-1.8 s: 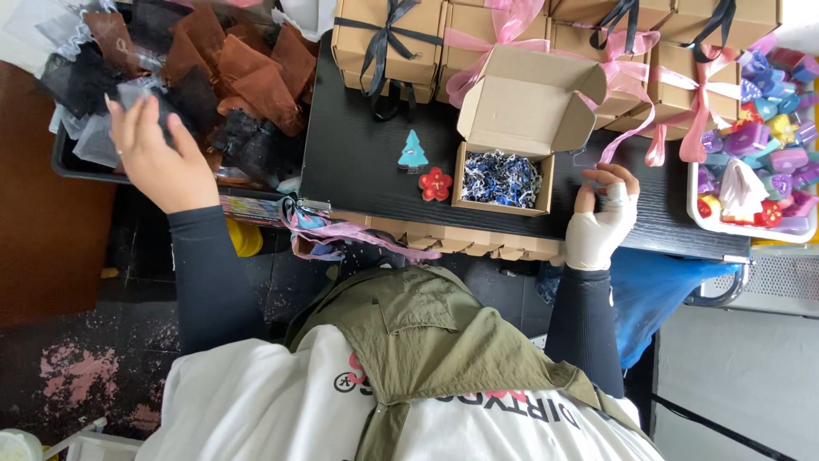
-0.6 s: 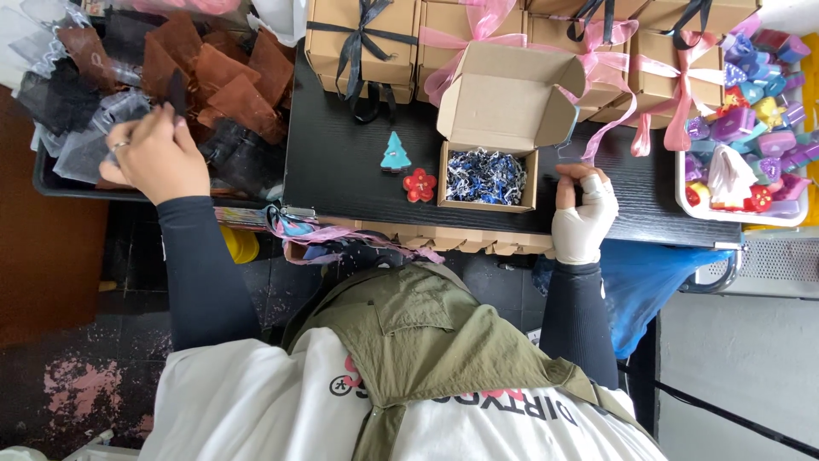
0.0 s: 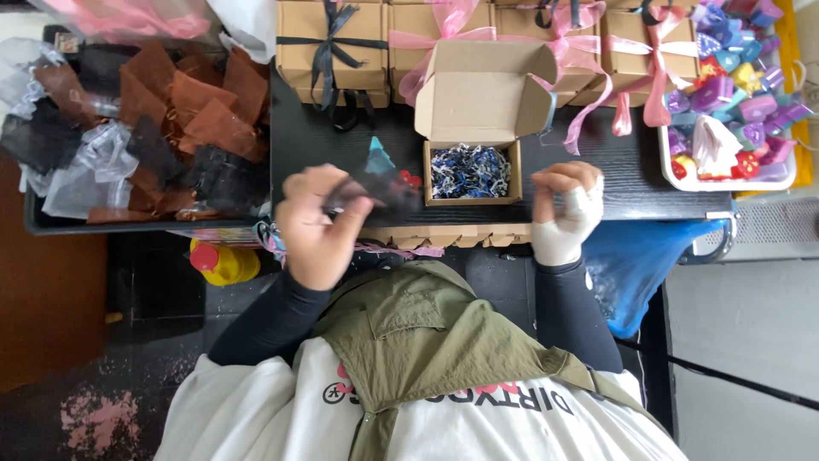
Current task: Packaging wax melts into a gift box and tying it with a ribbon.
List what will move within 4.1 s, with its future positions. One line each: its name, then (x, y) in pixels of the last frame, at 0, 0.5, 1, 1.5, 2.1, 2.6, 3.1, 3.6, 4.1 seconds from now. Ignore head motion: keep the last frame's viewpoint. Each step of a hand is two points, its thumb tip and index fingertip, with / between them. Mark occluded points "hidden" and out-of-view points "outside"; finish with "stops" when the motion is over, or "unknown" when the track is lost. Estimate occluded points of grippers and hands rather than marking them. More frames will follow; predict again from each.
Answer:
black organza pouch: (375, 199) (428, 215) (438, 224) (440, 249) (363, 229) (360, 222) (405, 233) (422, 235) (435, 236)
white organza pouch: hidden hidden (350, 193) (300, 178) (318, 198) (301, 196) (358, 192) hidden hidden
red flower wax melt: (408, 182) (408, 182) (408, 182) (408, 182) (408, 182) (432, 185) (432, 234) (426, 232) (446, 228)
left hand: (372, 196)/(353, 189) (435, 232)/(405, 227) (421, 245)/(416, 247) (388, 242)/(382, 197) (384, 234)/(362, 212) (359, 227)/(349, 202) (406, 245)/(406, 212) (457, 264)/(435, 223) (430, 256)/(447, 214)
right hand: (539, 178)/(539, 180) (450, 230)/(475, 201) (462, 217)/(485, 216) (469, 273)/(496, 256) (407, 218)/(401, 176) (422, 208)/(428, 161) (429, 264)/(439, 210) (433, 295)/(446, 246) (453, 258)/(470, 237)

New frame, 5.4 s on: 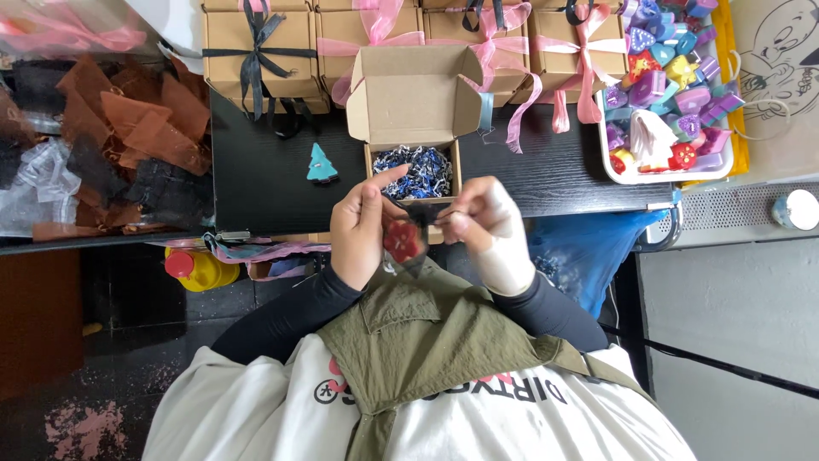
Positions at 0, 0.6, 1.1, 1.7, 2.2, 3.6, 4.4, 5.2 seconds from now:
black organza pouch: (408, 239) (449, 169) (427, 178) stops
white organza pouch: hidden (332, 187) (322, 185) (239, 160) (242, 157) (392, 179) (398, 254) (379, 212)
red flower wax melt: (402, 239) (441, 175) (426, 184) stops
teal tree wax melt: (321, 164) (321, 164) (321, 164) (321, 164) (320, 152) (443, 263) (447, 249) (484, 227)
left hand: (373, 185)/(402, 172) (403, 209)/(389, 193) (393, 205)/(385, 197) (343, 179)/(296, 129) (337, 167)/(309, 135) (379, 188)/(359, 146) (362, 216)/(387, 149) (386, 207)/(397, 213)
right hand: (458, 214)/(469, 207) (443, 172)/(460, 136) (424, 179)/(426, 151) (448, 194)/(458, 169) (424, 215)/(435, 195) (461, 272)/(436, 249) (462, 256)/(441, 238) (487, 240)/(468, 220)

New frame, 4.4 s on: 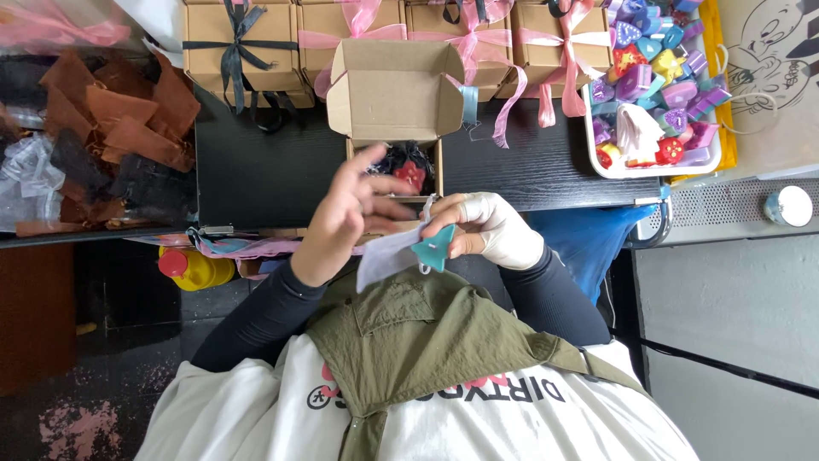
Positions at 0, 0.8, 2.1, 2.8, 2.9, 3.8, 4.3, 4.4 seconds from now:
white organza pouch: (390, 254) (372, 212) (405, 236) (399, 219) (399, 219) (418, 252) (430, 224) (429, 224)
teal tree wax melt: (435, 248) (470, 226) (453, 216) (432, 220) (429, 219) (436, 227) (425, 235) (423, 236)
left hand: (352, 216)/(378, 149) (378, 206)/(390, 212) (407, 241)/(418, 251) (412, 242)/(420, 240) (408, 242)/(427, 222) (374, 227)/(438, 226) (410, 226)/(437, 201) (409, 225)/(438, 203)
right hand: (454, 255)/(434, 237) (480, 238)/(461, 219) (455, 233)/(460, 205) (438, 236)/(440, 210) (435, 230)/(430, 206) (443, 233)/(461, 226) (417, 244)/(431, 224) (413, 256)/(425, 230)

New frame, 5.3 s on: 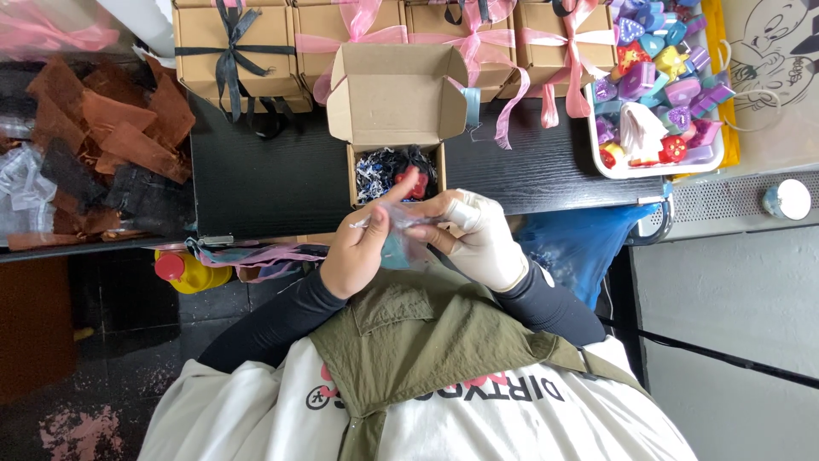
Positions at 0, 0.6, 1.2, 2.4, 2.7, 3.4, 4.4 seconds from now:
white organza pouch: (401, 238) (383, 229) (376, 167) (376, 182) (376, 177) (386, 162) (382, 171)
teal tree wax melt: (395, 252) (374, 231) (377, 181) (371, 184) (370, 185) (379, 161) (377, 170)
left hand: (381, 210)/(409, 179) (332, 189)/(342, 142) (367, 179)/(366, 156) (397, 204)/(368, 169) (390, 197)/(369, 161) (390, 189)/(389, 163) (392, 210)/(316, 118)
right hand: (411, 243)/(419, 214) (453, 223)/(443, 192) (377, 163)/(378, 140) (391, 175)/(384, 155) (395, 171)/(378, 137) (412, 192)/(411, 165) (465, 149)/(472, 109)

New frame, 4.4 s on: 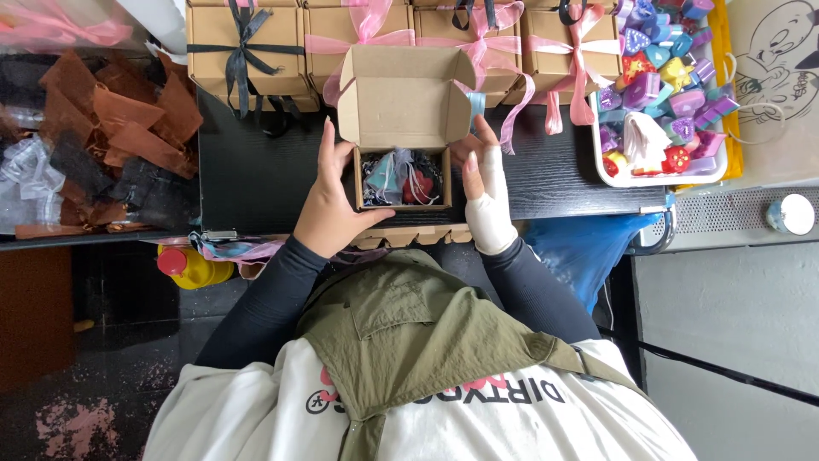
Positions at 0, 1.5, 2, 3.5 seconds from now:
cardboard gift box with hinged lid: (402, 175) (416, 218) (409, 228) (375, 145)
left hand: (395, 215)/(323, 123) (399, 246)/(364, 178) (380, 234)/(368, 194) (224, 240)/(212, 250)
right hand: (469, 157)/(477, 118) (447, 234)/(481, 163) (445, 243)/(464, 175) (406, 185)/(406, 148)

